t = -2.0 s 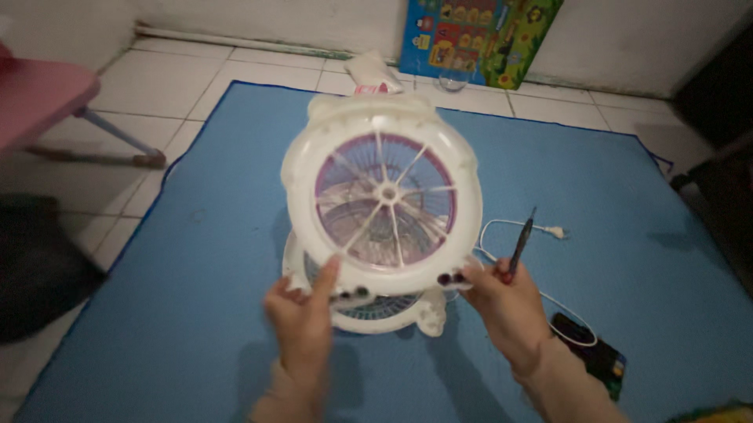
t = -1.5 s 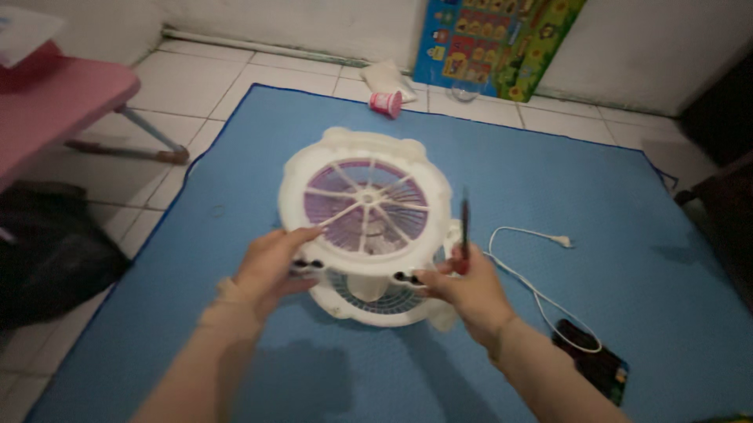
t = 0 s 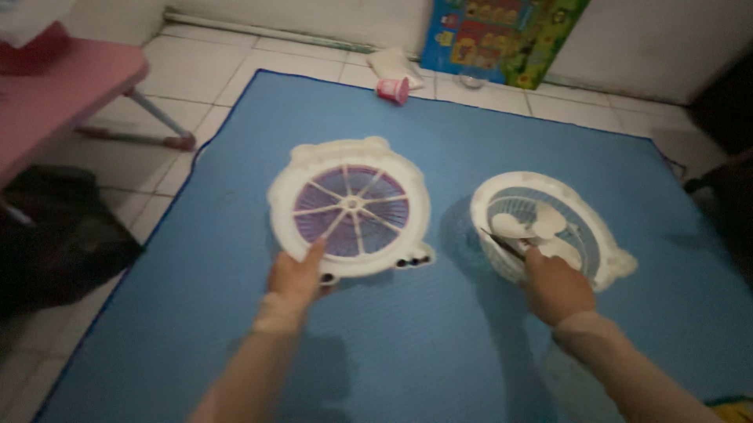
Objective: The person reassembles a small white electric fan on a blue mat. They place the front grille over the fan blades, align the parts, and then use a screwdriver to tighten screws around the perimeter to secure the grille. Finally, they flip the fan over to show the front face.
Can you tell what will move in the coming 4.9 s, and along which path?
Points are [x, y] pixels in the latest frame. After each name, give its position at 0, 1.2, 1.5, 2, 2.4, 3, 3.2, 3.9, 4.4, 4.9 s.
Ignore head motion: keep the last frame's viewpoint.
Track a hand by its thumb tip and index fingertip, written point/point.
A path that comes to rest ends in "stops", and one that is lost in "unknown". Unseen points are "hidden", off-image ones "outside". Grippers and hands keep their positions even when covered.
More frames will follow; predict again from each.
white front grille with purple center: [351, 206] [389, 245] [387, 246] [393, 244] [400, 246] [402, 240] stops
white fan body with blades and cord: [544, 233] [553, 242] [553, 242] [553, 242] [562, 243] [600, 181] [580, 170] [467, 204] [515, 193] [506, 165]
black screwdriver with red end: [504, 244] [427, 329] [427, 329] [443, 291] [508, 251] outside outside [611, 125] [736, 120] [752, 128]
left hand: [322, 242]/[323, 247] [359, 320]/[364, 317] [353, 325]/[363, 320] [370, 327]/[373, 325] [399, 327]/[402, 324] [419, 241]/[402, 216] [372, 193]/[367, 183] [332, 198]/[377, 195] [347, 197]/[364, 199] [376, 183]/[427, 175]
right hand: [524, 276]/[531, 264] [450, 317]/[443, 312] [451, 315]/[449, 311] [463, 298]/[464, 281] [536, 261]/[537, 259] [688, 187]/outside [695, 172]/outside [531, 170]/[556, 165] [602, 208]/[650, 183] [663, 171]/[687, 158]

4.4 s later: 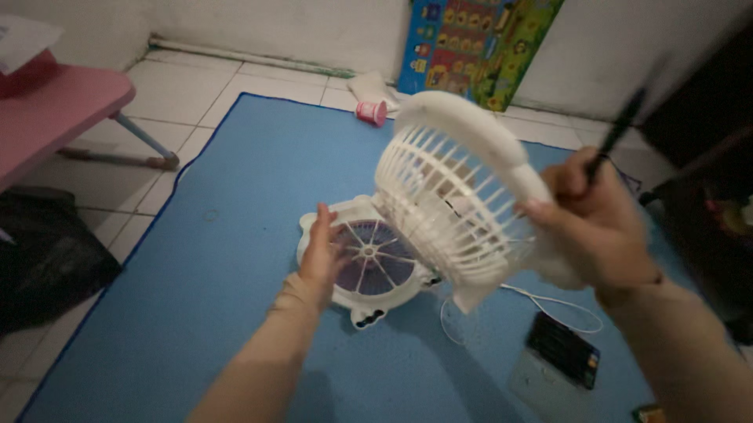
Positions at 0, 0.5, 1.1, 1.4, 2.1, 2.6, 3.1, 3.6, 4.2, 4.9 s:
white fan body with blades and cord: [461, 197] [456, 174] [372, 230] [368, 247] [375, 254] [372, 254] [382, 253] [379, 250] [374, 250] [368, 254]
black screwdriver with red end: [618, 129] [644, 137] [469, 186] [454, 207] [453, 216] [453, 218] [463, 217] [461, 220] [452, 220] [448, 235]
left hand: [316, 207]/[336, 211] [339, 191]/[390, 186] [307, 249]/[309, 256] [310, 265]/[310, 271] [332, 277]/[302, 256] [328, 282]/[302, 256] [334, 270]/[307, 246] [331, 265]/[310, 244] [325, 263]/[311, 246] [309, 265]/[286, 258]
right hand: [532, 208]/[568, 185] [586, 177]/[605, 165] [439, 213]/[454, 203] [432, 237]/[442, 223] [433, 247]/[444, 241] [435, 250]/[449, 241] [438, 245]/[452, 238] [437, 248]/[449, 240] [431, 249]/[446, 242] [430, 257]/[441, 254]

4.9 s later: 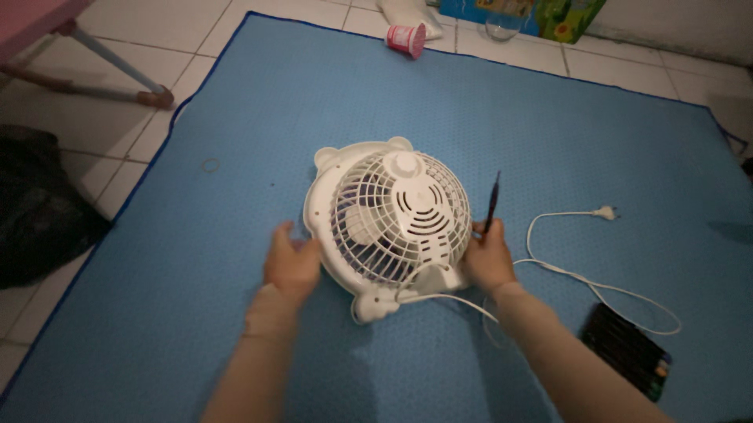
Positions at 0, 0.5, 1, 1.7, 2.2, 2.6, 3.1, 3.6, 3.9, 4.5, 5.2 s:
black screwdriver with red end: [492, 206] [503, 179] [490, 151] [463, 148] [465, 155] [499, 240] [467, 253] [464, 251] [462, 260] [454, 281] [451, 280]
left hand: [320, 237]/[295, 224] [364, 229]/[317, 211] [378, 208]/[315, 191] [380, 202]/[321, 192] [373, 253]/[309, 188] [356, 308]/[334, 280] [352, 305]/[343, 280] [345, 299]/[340, 270] [343, 296]/[336, 258] [351, 303]/[354, 275] [348, 319]/[335, 293]
right hand: [467, 229]/[481, 226] [456, 202]/[475, 200] [451, 173]/[467, 178] [422, 172]/[451, 180] [421, 177]/[458, 188] [469, 269]/[480, 251] [432, 302]/[465, 273] [433, 302]/[465, 276] [430, 310]/[461, 285] [430, 314]/[452, 275] [437, 316]/[459, 291]

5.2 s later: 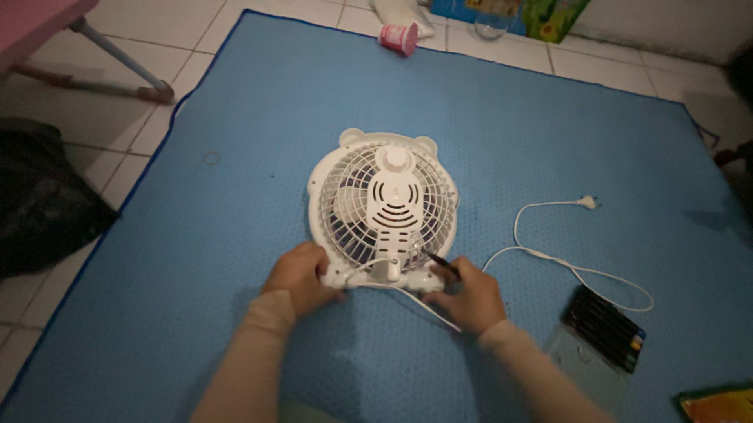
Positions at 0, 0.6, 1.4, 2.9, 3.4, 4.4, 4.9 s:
white fan body with blades and cord: [386, 210] [382, 204] [384, 203] [384, 201] [386, 196] [388, 208] [400, 204]
black screwdriver with red end: [439, 261] [508, 191] [507, 177] [492, 181] [494, 194] [464, 245] [456, 254]
left hand: [340, 298]/[327, 273] [340, 293]/[327, 262] [347, 178]/[308, 178] [355, 192]/[310, 171] [365, 182]/[320, 169] [349, 289]/[341, 274] [356, 281]/[343, 264]
right hand: [426, 295]/[447, 271] [468, 213]/[480, 214] [461, 193]/[479, 191] [454, 199]/[473, 197] [453, 219]/[463, 214] [438, 282]/[465, 258] [444, 292]/[463, 265]

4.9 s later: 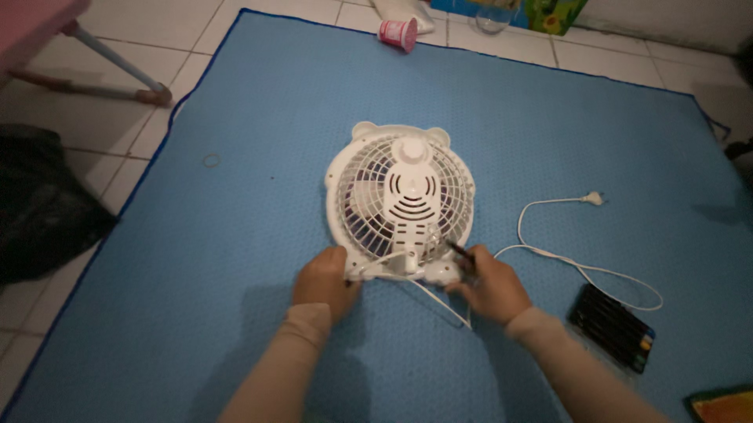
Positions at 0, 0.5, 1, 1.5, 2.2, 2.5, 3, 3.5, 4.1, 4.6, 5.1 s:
white front grille with purple center: [399, 203] [398, 202] [433, 212] [431, 213] [424, 215] [431, 216] [437, 225] [434, 231] [445, 229] stops
white fan body with blades and cord: [402, 201] [402, 199] [439, 213] [436, 212] [427, 214] [433, 216] [436, 219] [437, 228] [449, 226] stops
black screwdriver with red end: [459, 250] [471, 241] [524, 244] [554, 209] [535, 170] [540, 163] [548, 179] [545, 209] [560, 198] [633, 322] [620, 302]
left hand: [360, 280]/[346, 262] [365, 282]/[355, 258] [398, 299]/[394, 270] [393, 294]/[378, 273] [364, 177]/[363, 180] [373, 175]/[366, 171] [476, 217]/[440, 151] [503, 284]/[498, 189] [514, 285]/[500, 186] [576, 341]/[574, 341] [571, 345]/[571, 346]
right hand: [447, 289]/[466, 262] [450, 285]/[472, 260] [484, 293]/[511, 270] [521, 230]/[529, 233] [501, 181]/[509, 185] [501, 174]/[516, 180] [507, 191]/[522, 198] [513, 227]/[522, 223] [557, 216]/[551, 232] [643, 329]/[633, 337] [636, 320]/[626, 325]

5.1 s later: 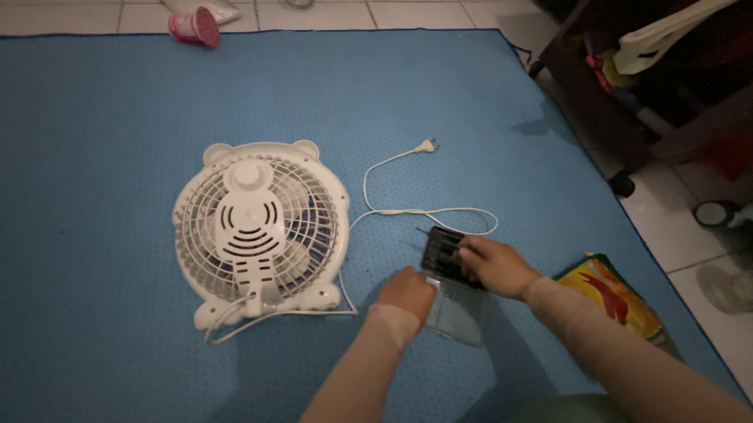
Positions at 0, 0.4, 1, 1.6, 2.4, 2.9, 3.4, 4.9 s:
white front grille with purple center: [262, 233] [262, 233] [262, 233] [262, 233] [257, 238] [242, 241] [227, 245] [227, 245]
white fan body with blades and cord: [258, 230] [258, 230] [258, 230] [258, 230] [254, 234] [252, 234] [240, 238] [249, 238]
black screwdriver with red end: [447, 241] [388, 268] [367, 257] [422, 252] [336, 243] [330, 259] [300, 293] [310, 301]
left hand: [421, 294]/[423, 295] [330, 290]/[337, 282] [341, 304]/[337, 301] [420, 305]/[420, 302] [310, 300]/[311, 294] [278, 293]/[279, 290] [253, 273]/[259, 225] [298, 298]/[278, 225]
right hand: [460, 252]/[457, 259] [414, 277]/[412, 279] [369, 295]/[372, 287] [443, 285]/[447, 272] [323, 295]/[342, 277] [318, 300]/[329, 281] [303, 305]/[303, 295] [329, 301]/[314, 299]

